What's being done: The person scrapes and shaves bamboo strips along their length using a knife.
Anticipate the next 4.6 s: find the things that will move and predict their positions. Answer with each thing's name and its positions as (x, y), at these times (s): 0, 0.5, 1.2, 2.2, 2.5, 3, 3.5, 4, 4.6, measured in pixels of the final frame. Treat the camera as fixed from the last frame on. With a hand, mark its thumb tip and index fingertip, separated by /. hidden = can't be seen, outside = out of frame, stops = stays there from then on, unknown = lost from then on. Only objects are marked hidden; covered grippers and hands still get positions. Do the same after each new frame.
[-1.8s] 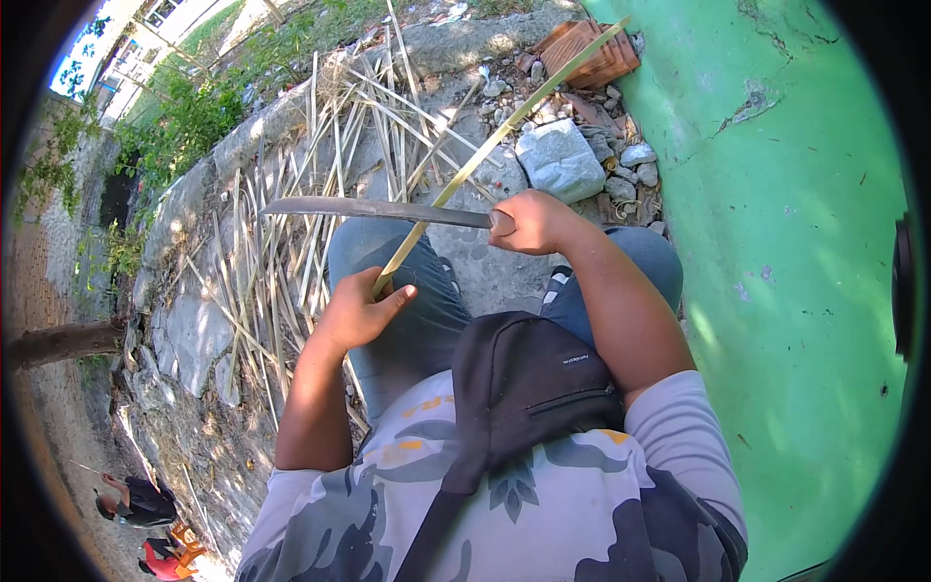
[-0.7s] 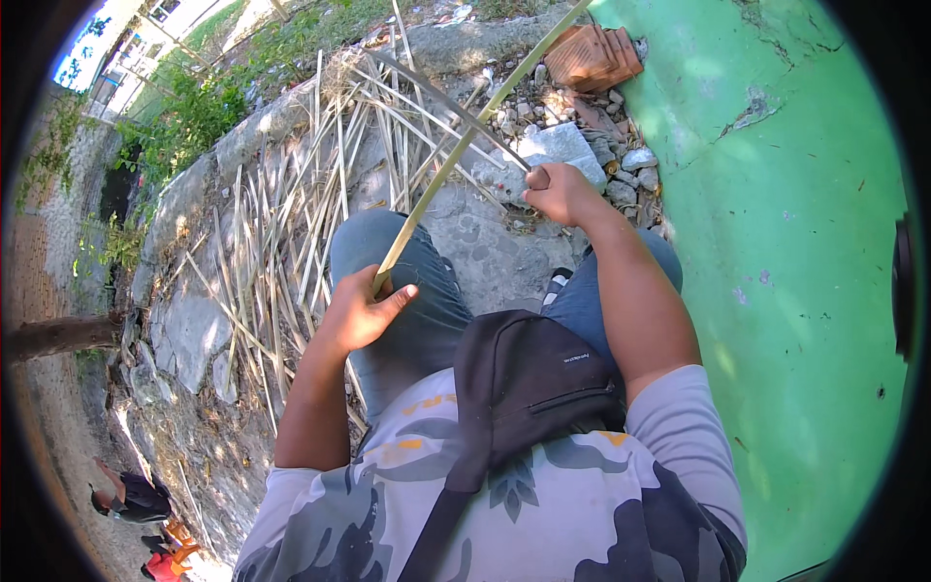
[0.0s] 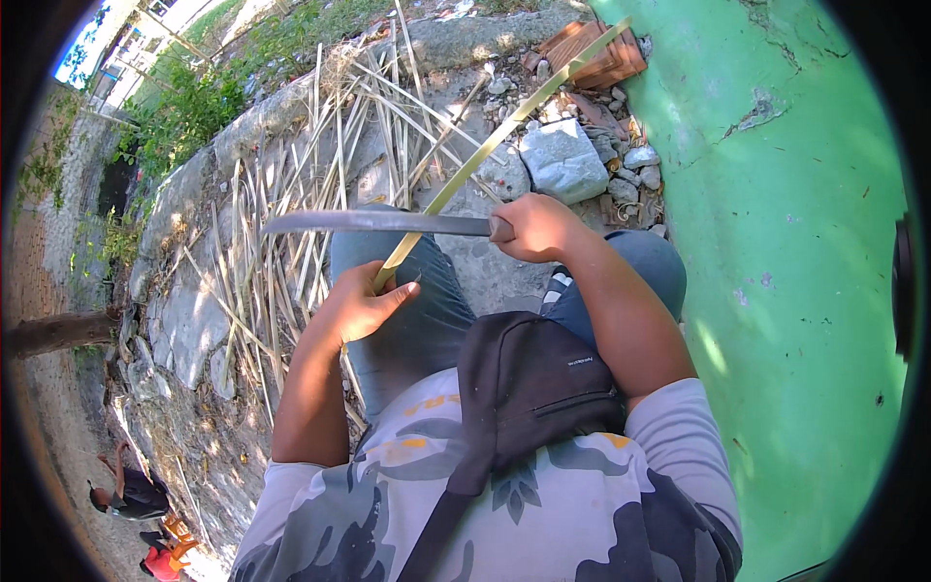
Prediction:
long machete knife: (399, 221) (407, 197) (413, 206) (844, 239) (828, 296) (705, 165) (694, 181) (648, 213) (561, 195)
long bamboo strip: (474, 162) (475, 159) (477, 165) (477, 128) (483, 139) (459, 121) (500, 122) (485, 118) (487, 127)
left hand: (415, 290)/(392, 294) (416, 288)/(389, 295) (417, 286)/(393, 293) (414, 277)/(405, 283) (421, 283)/(407, 288) (402, 280)/(393, 289) (420, 274)/(417, 287) (401, 272)/(398, 281) (401, 278)/(392, 291)
right hand: (506, 236)/(506, 226) (504, 236)/(508, 224) (511, 237)/(520, 227) (791, 400)/(801, 407) (774, 427)/(781, 436) (694, 335)/(709, 332) (672, 324)/(679, 323) (645, 347)/(652, 344) (613, 337)/(630, 315)

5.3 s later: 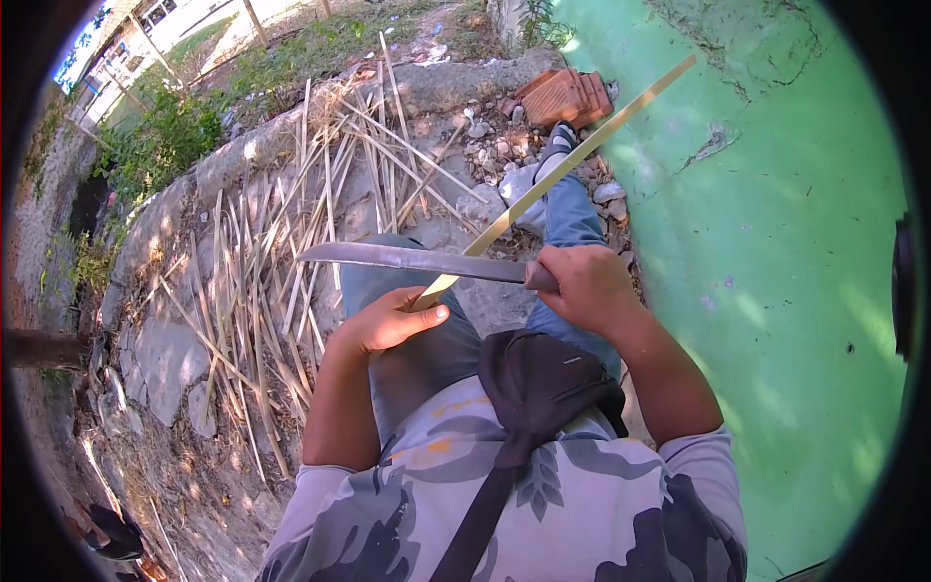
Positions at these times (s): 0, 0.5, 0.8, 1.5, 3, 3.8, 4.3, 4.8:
long machete knife: (436, 262) (429, 237) (444, 222) (420, 246) (434, 229) (485, 173) (487, 180) (509, 169)
long bamboo strip: (521, 205) (503, 201) (497, 202) (494, 201) (492, 196) (500, 199) (508, 200) (514, 205)
left hand: (448, 308)/(450, 309) (433, 302)/(438, 310) (439, 299)/(439, 303) (435, 299)/(435, 306) (431, 301)/(430, 306) (435, 302)/(433, 306) (432, 302)/(434, 309) (431, 307)/(431, 313)
right hand: (543, 285)/(552, 267) (533, 262)/(540, 250) (536, 258)/(541, 249) (523, 264)/(524, 254) (540, 241)/(542, 232) (575, 217)/(578, 212) (583, 209)/(584, 203) (604, 204)/(594, 199)

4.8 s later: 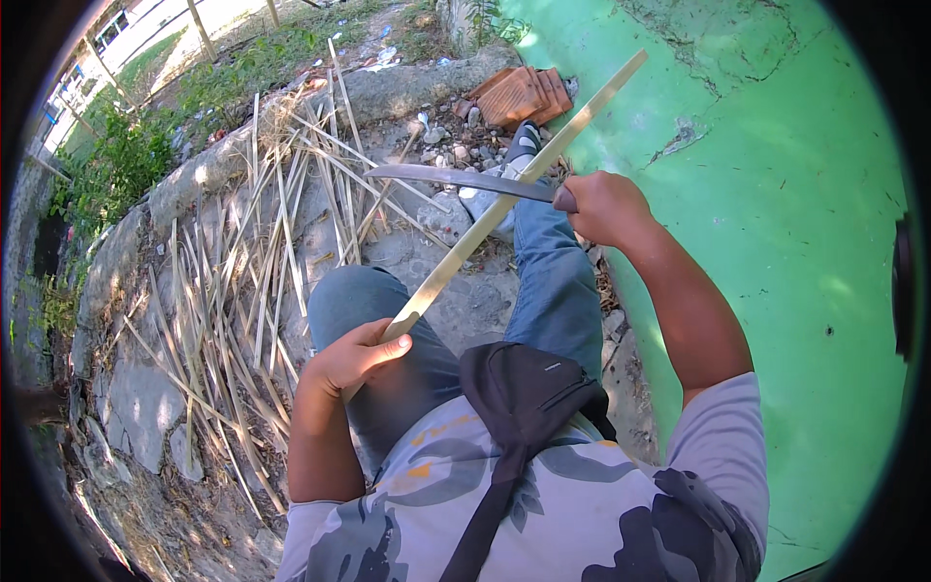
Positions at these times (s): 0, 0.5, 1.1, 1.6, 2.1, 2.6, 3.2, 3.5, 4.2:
long machete knife: (477, 180) (508, 172) (507, 186) (578, 144) (615, 120) (658, 199) (681, 226) (669, 229) (523, 281)
long bamboo strip: (487, 221) (484, 223) (497, 236) (504, 232) (506, 231) (487, 190) (468, 170) (525, 242) (532, 243)
left hand: (411, 338)/(409, 342) (413, 339)/(408, 342) (417, 342)/(409, 347) (414, 340)/(409, 348) (409, 343)/(407, 350) (379, 319)/(394, 346) (362, 373)/(351, 374) (401, 385)/(391, 384) (383, 367)/(376, 395)
right hand: (579, 212)/(568, 206) (599, 204)/(594, 197) (604, 204)/(606, 200) (653, 196)/(651, 191) (666, 186)/(668, 183) (646, 297)/(653, 303) (648, 325)/(654, 328) (640, 331)/(644, 331) (609, 326)/(618, 315)

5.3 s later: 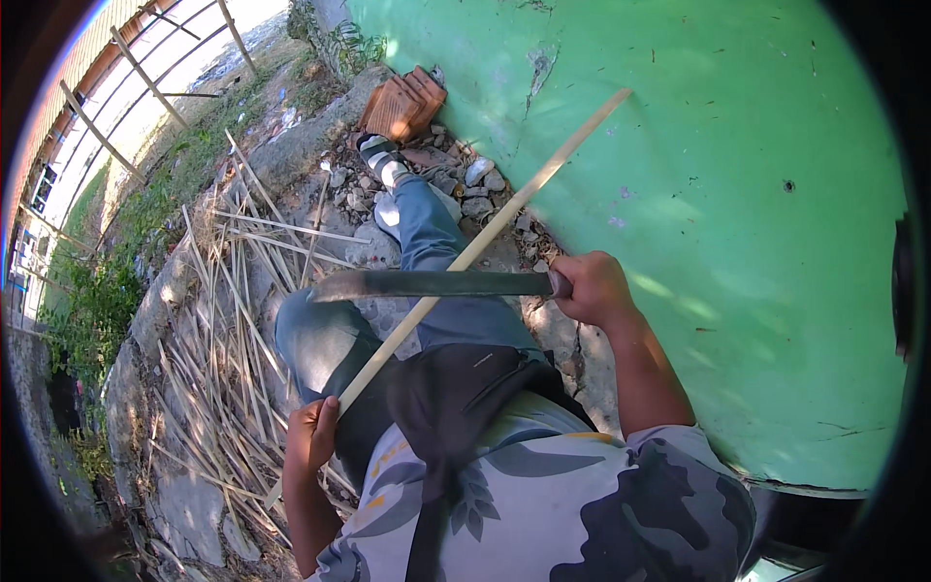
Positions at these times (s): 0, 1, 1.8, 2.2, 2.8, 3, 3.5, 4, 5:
long machete knife: (444, 284) (458, 278) (451, 231) (457, 213) (424, 144) (564, 169) (550, 215) (491, 198) (294, 325)
long bamboo strip: (451, 274) (454, 271) (438, 265) (419, 239) (314, 255) (332, 262) (368, 270) (323, 266) (328, 292)
left hand: (332, 397)/(333, 426) (324, 397)/(328, 427) (329, 388)/(332, 419) (327, 423)/(323, 442) (307, 423)/(331, 441) (313, 416)/(338, 433) (321, 409)/(345, 427) (308, 409)/(332, 429) (300, 440)/(319, 463)
right hand: (558, 285)/(565, 277) (572, 298)/(578, 286) (562, 260)/(568, 255) (553, 281)/(567, 272) (522, 242)/(553, 238) (589, 292)/(611, 294) (579, 346)/(587, 340) (536, 339)/(547, 335) (384, 260)/(383, 248)

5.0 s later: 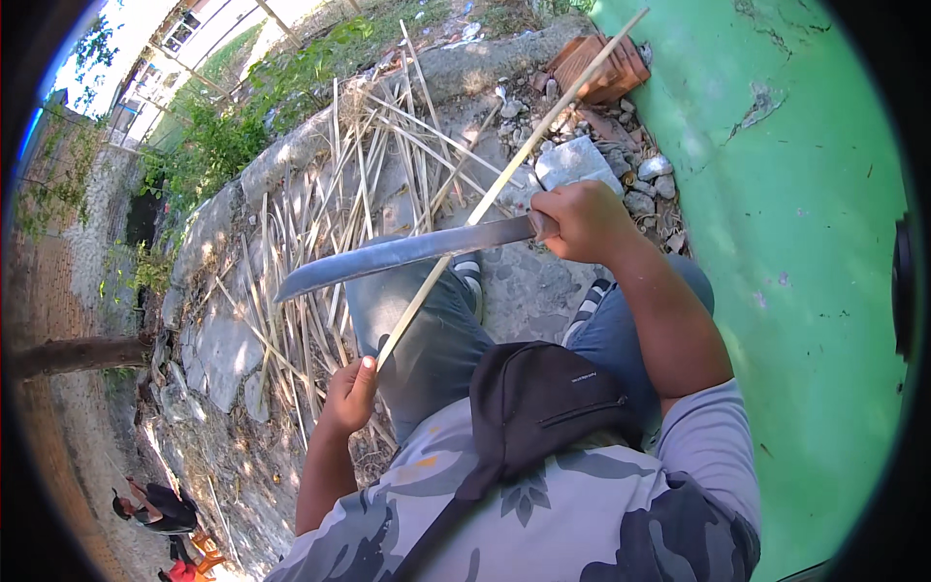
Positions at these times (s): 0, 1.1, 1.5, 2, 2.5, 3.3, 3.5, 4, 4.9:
long machete knife: (419, 247) (449, 160) (430, 210) (424, 233) (455, 145) (463, 170) (537, 164) (512, 159) (473, 177)
long bamboo strip: (468, 226) (452, 220) (461, 224) (463, 232) (461, 239) (435, 277) (438, 286) (441, 280) (438, 269)
left hand: (369, 358)/(376, 385) (383, 358)/(382, 381) (384, 357)/(384, 380) (388, 356)/(384, 381) (405, 364)/(396, 372) (408, 355)/(404, 361) (413, 354)/(409, 361) (415, 339)/(413, 361) (409, 329)/(416, 349)
right hand: (544, 225)/(548, 212) (548, 202)/(555, 193) (547, 210)/(555, 203) (542, 221)/(545, 210) (557, 199)/(568, 190) (566, 206)/(579, 195) (578, 200)/(594, 193) (588, 202)/(606, 193) (560, 213)/(574, 204)

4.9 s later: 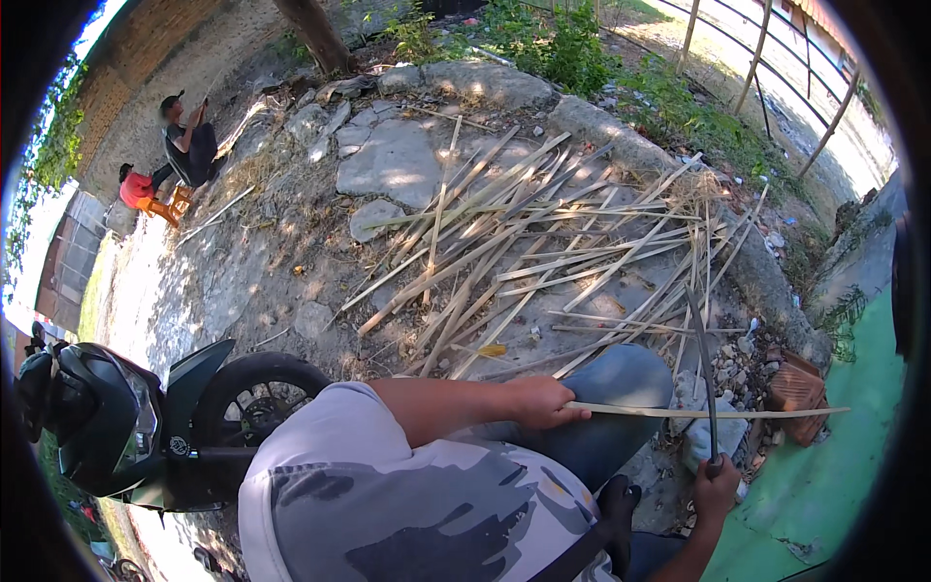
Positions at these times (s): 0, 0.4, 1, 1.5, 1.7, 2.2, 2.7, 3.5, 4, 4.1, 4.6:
long machete knife: (708, 378) (695, 371) (696, 377) (669, 372) (720, 377) (719, 369) (708, 362) (757, 379) (717, 372) (714, 371) (693, 365)
long bamboo strip: (647, 412) (647, 416) (642, 423) (659, 401) (659, 401) (661, 399) (664, 392) (670, 391) (678, 381) stops
left hand: (590, 415)/(559, 414) (580, 424)/(544, 415) (577, 429)/(542, 419) (562, 405)/(526, 400) (563, 401)/(527, 395) (559, 398)/(519, 393) (545, 398)/(507, 396) (552, 388)/(516, 392) (561, 374)/(521, 389) stops
right hand: (705, 463)/(714, 468) (701, 461)/(709, 467) (695, 467)/(705, 469) (690, 455)/(693, 453) (702, 457)/(705, 455) (700, 451)/(705, 447) (703, 447)/(704, 445) (721, 450)/(724, 452) (703, 444)/(706, 445) (702, 445)/(705, 446) (689, 447)/(695, 444)

